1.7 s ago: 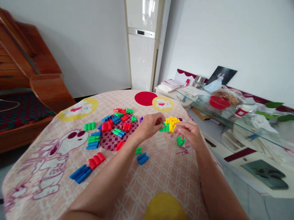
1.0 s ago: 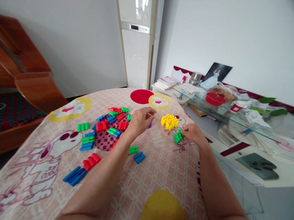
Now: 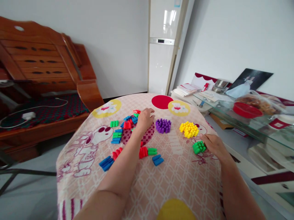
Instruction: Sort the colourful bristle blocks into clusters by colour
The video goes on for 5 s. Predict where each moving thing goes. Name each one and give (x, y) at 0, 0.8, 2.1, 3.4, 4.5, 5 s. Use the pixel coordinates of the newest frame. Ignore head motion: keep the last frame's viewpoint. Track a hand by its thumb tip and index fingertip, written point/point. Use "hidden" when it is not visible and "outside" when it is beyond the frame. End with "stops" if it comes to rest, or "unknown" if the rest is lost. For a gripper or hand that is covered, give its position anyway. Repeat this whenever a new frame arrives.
green bristle block: (136, 115) (141, 109) (193, 145) hidden hidden hidden
green bristle block: (148, 113) (148, 113) (148, 113) (148, 113) (148, 112) (146, 107)
left hand: (152, 116)/(154, 112) (140, 110)/(140, 106) (192, 153)/(195, 143) (147, 116)/(148, 114) (150, 118)/(150, 118) (145, 111)/(146, 114)

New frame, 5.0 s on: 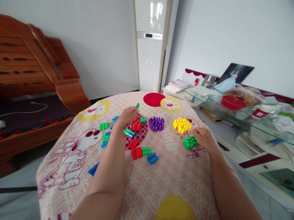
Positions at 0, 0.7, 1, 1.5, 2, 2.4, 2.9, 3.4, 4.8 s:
green bristle block: (137, 106) (173, 143) (175, 147) (184, 132) (186, 135) hidden hidden hidden hidden
green bristle block: (104, 126) (104, 126) (104, 126) (104, 126) (104, 126) (104, 126) (115, 118) (128, 107) (191, 137)
left hand: (137, 111)/(138, 113) (171, 136)/(171, 137) (172, 146)/(172, 142) (180, 133)/(182, 131) (184, 137)/(188, 136) (168, 123)/(170, 122) (108, 125)/(106, 120) (132, 107)/(129, 106) (196, 150)/(195, 148)

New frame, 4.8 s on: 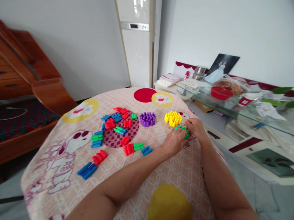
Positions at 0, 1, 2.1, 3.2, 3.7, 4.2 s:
green bristle block: (138, 147) (138, 147) (173, 135) hidden hidden hidden
red bristle block: (109, 125) (109, 125) (109, 125) (109, 125) (110, 124) (142, 118)
left hand: (186, 140)/(185, 139) (141, 140)/(146, 142) (167, 133)/(172, 133) (156, 121)/(158, 118) (109, 125)/(107, 124) (141, 117)/(142, 115)

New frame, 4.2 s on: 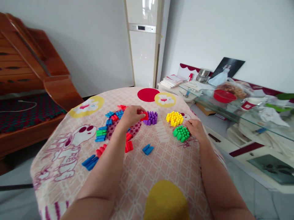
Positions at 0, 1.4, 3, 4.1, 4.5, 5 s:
red bristle block: (144, 116) (175, 138) stops
green bristle block: (101, 133) (101, 133) (100, 130) (172, 131) stops
left hand: (143, 115)/(145, 113) (175, 141)/(171, 140) (105, 127)/(104, 119) (170, 134)/(169, 130) (170, 135)/(171, 132) (169, 133)/(174, 130)

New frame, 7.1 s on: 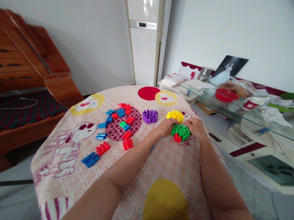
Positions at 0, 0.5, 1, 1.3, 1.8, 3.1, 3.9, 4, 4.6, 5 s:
green bristle block: (123, 125) (123, 125) (123, 126) (125, 123) (137, 113) (171, 128) hidden hidden hidden hidden
left hand: (172, 127)/(179, 126) (151, 116)/(154, 113) (126, 126)/(123, 124) (126, 121)/(124, 120) (137, 110)/(137, 109) (165, 128)/(169, 123) (67, 84)/(67, 77) (23, 76)/(25, 67) (154, 133)/(156, 132) (169, 139)/(174, 137)
right hand: (185, 122)/(188, 127) (186, 122)/(187, 127) (185, 122)/(186, 127) (185, 122)/(186, 127) (186, 122)/(188, 128) (186, 122)/(187, 127) (186, 122)/(187, 127) (186, 122)/(187, 127) (188, 116)/(187, 119) (190, 115)/(188, 118)

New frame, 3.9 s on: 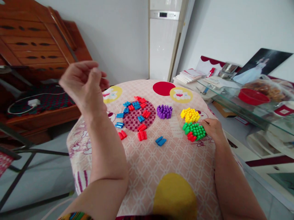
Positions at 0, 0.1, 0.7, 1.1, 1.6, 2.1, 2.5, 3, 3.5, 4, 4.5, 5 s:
red bristle block: (192, 137) (192, 137) (192, 137) (192, 137) (184, 134) (176, 131) (169, 128) (152, 128) stops
left hand: (100, 73)/(101, 67) (74, 63)/(76, 55) (169, 128)/(171, 127) (183, 136)/(189, 134) (191, 141)/(195, 140) (193, 142)/(193, 141) (169, 129)/(170, 129) (178, 129)/(183, 119) (183, 127)/(187, 124) (191, 133)/(193, 130) (191, 132)/(192, 130) (153, 118)/(155, 118)
right hand: (202, 121)/(202, 126) (202, 121)/(203, 126) (207, 115)/(204, 118) (209, 114)/(206, 117) (208, 115)/(205, 119) (208, 115)/(205, 120) (209, 115)/(206, 119) (209, 115)/(206, 119) (211, 115)/(208, 118) (211, 114)/(207, 118) (210, 114)/(207, 117) (168, 130)/(167, 133)

